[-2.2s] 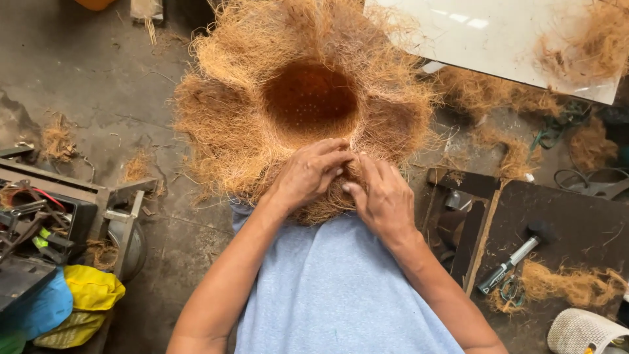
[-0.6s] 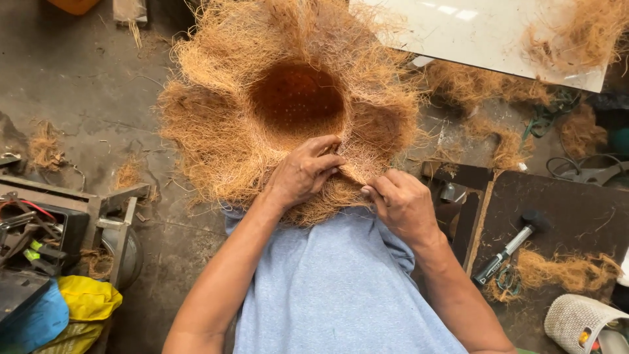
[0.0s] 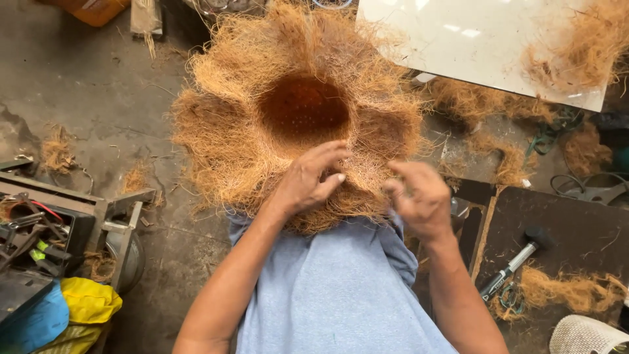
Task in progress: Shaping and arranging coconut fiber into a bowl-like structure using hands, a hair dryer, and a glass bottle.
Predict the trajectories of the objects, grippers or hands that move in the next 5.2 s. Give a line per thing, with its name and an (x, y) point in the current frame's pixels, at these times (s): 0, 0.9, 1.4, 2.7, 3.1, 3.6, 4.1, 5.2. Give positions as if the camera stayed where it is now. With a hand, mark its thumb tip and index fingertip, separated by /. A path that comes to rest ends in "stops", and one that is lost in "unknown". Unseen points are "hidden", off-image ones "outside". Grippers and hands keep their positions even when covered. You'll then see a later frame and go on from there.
flower-shaped coconut fiber bowl: (299, 117) (283, 115) (281, 121) (277, 130) stops
left hand: (342, 171)/(350, 158) (350, 139)/(352, 107) (351, 122)/(346, 106) (345, 114)/(347, 103) (347, 113)/(348, 102) (345, 113)/(345, 100) (346, 114)/(347, 106) (339, 132)/(336, 107)
right hand: (381, 182)/(388, 167) (367, 88)/(374, 47) (361, 93)/(361, 55) (374, 112)/(361, 78) (378, 103)/(366, 98) (382, 97)/(374, 97) (387, 99)/(377, 95) (362, 109)/(359, 94)

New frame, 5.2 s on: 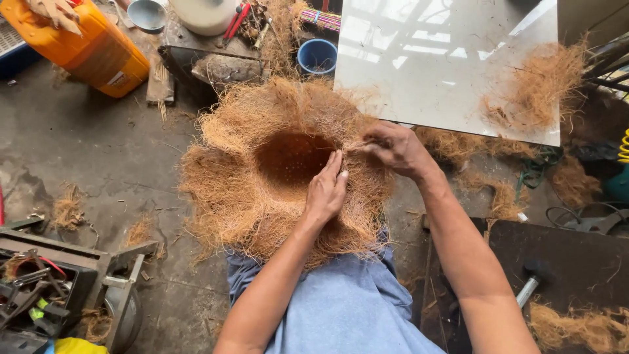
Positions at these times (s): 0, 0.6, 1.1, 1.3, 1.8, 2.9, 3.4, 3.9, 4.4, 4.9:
flower-shaped coconut fiber bowl: (289, 169) (293, 171) (293, 175) (284, 176) (276, 179) (262, 176) stops
left hand: (343, 172)/(339, 151) (309, 206)/(309, 178) (198, 224)/(197, 216) (148, 191)/(173, 174) (180, 90)/(213, 100) (320, 178)/(319, 169) (319, 174)/(318, 163) (318, 172)/(317, 167) (318, 169)/(315, 167) (318, 171)/(314, 163)
right hand: (363, 152)/(360, 140) (390, 129)/(394, 119) (378, 142)/(376, 140) (367, 178)/(367, 176) (354, 262)/(358, 271) (344, 203)/(353, 182) (334, 183)/(337, 178) (346, 165)/(349, 156) (331, 173)/(328, 162) (339, 164)/(337, 160)

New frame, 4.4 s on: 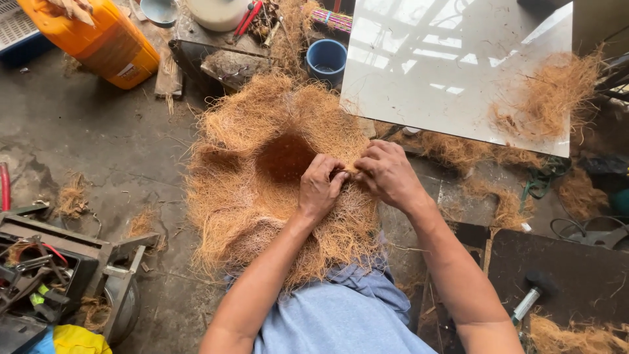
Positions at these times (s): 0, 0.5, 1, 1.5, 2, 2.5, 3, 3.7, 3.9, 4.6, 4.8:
right hand: (359, 177)/(356, 166) (367, 168)/(366, 165) (373, 168)/(386, 174) (375, 189)/(367, 186) (367, 183)/(360, 174) (370, 153)/(372, 171) (354, 170)/(366, 181) (370, 173)/(374, 174) (369, 164)/(372, 169) (373, 164)/(369, 161) (367, 168)/(363, 159)

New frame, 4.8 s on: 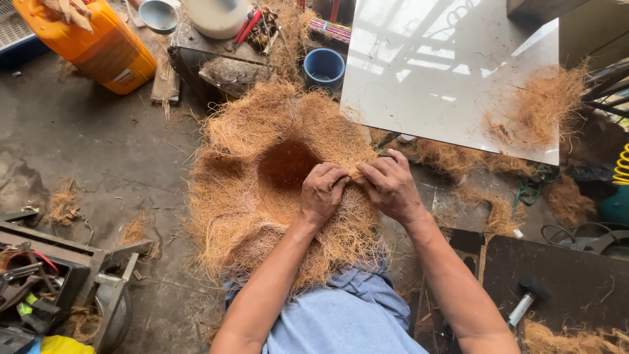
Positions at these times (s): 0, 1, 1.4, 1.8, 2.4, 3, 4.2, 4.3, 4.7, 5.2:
flower-shaped coconut fiber bowl: (287, 182) (289, 180) (291, 182) (291, 184) (290, 184) (290, 183) (287, 186) (287, 185) (292, 182) (276, 209)
left hand: (349, 177)/(348, 174) (350, 190)/(334, 177) (351, 194)/(336, 182) (343, 199)/(333, 184) (313, 126)/(298, 109) (312, 127)/(295, 110) (308, 126)/(293, 110) (309, 125)/(292, 110) (310, 125)/(298, 110) (211, 231)/(200, 201)
right hand: (363, 175)/(360, 166) (349, 179)/(350, 171) (353, 177)/(355, 171) (358, 176)/(363, 170) (318, 118)/(319, 101) (319, 114)/(313, 111) (315, 111)/(298, 106) (313, 111)/(298, 107) (307, 111)/(307, 114) (366, 147)/(362, 133)

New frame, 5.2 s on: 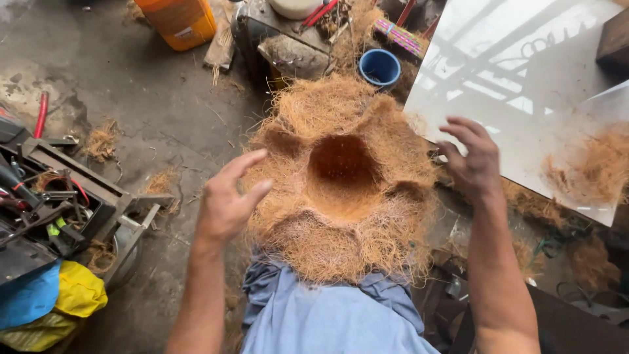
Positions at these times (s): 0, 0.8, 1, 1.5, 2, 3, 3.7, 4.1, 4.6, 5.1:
left hand: (275, 182)/(270, 151) (285, 218)/(279, 212) (282, 213)/(278, 211) (319, 240)/(320, 226) (354, 244)/(379, 228) (353, 243)/(364, 240) (355, 247)/(360, 241) (354, 240)/(341, 216) (342, 242)/(329, 221) (246, 156)/(251, 153)
right hand: (437, 143)/(439, 128) (409, 240)/(421, 229) (422, 233)/(440, 220) (416, 241)/(440, 219) (382, 273)/(376, 254) (374, 283)/(383, 272) (358, 251)/(363, 249) (366, 242)/(380, 212) (353, 225)/(365, 218) (297, 201)/(310, 210)

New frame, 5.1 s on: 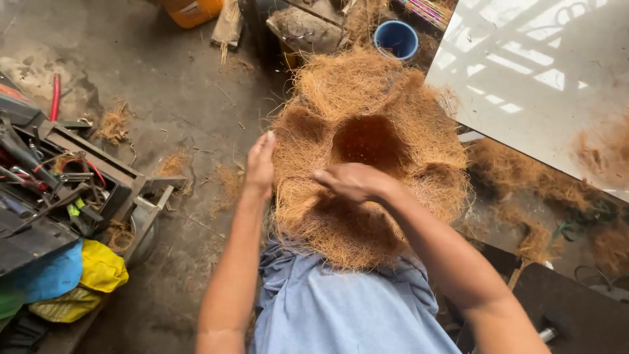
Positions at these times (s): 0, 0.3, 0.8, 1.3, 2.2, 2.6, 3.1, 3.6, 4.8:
flower-shaped coconut fiber bowl: (367, 157) (360, 157) (363, 155) (365, 153) (366, 164) (374, 163) stops
left hand: (270, 132)/(273, 130) (272, 136)/(274, 131) (273, 134)/(277, 131) (271, 136)/(275, 131) (294, 180)/(270, 153) (317, 213)/(311, 204) (310, 212)/(313, 210) (317, 213)/(311, 210) (315, 129)/(308, 110)
right hand: (323, 176)/(336, 186) (326, 123)/(329, 164) (359, 123)/(361, 136) (341, 199)/(344, 187) (339, 213)/(344, 215) (335, 202)/(328, 193) (335, 197)/(338, 196) (341, 197)/(338, 190) (330, 134)/(337, 120)

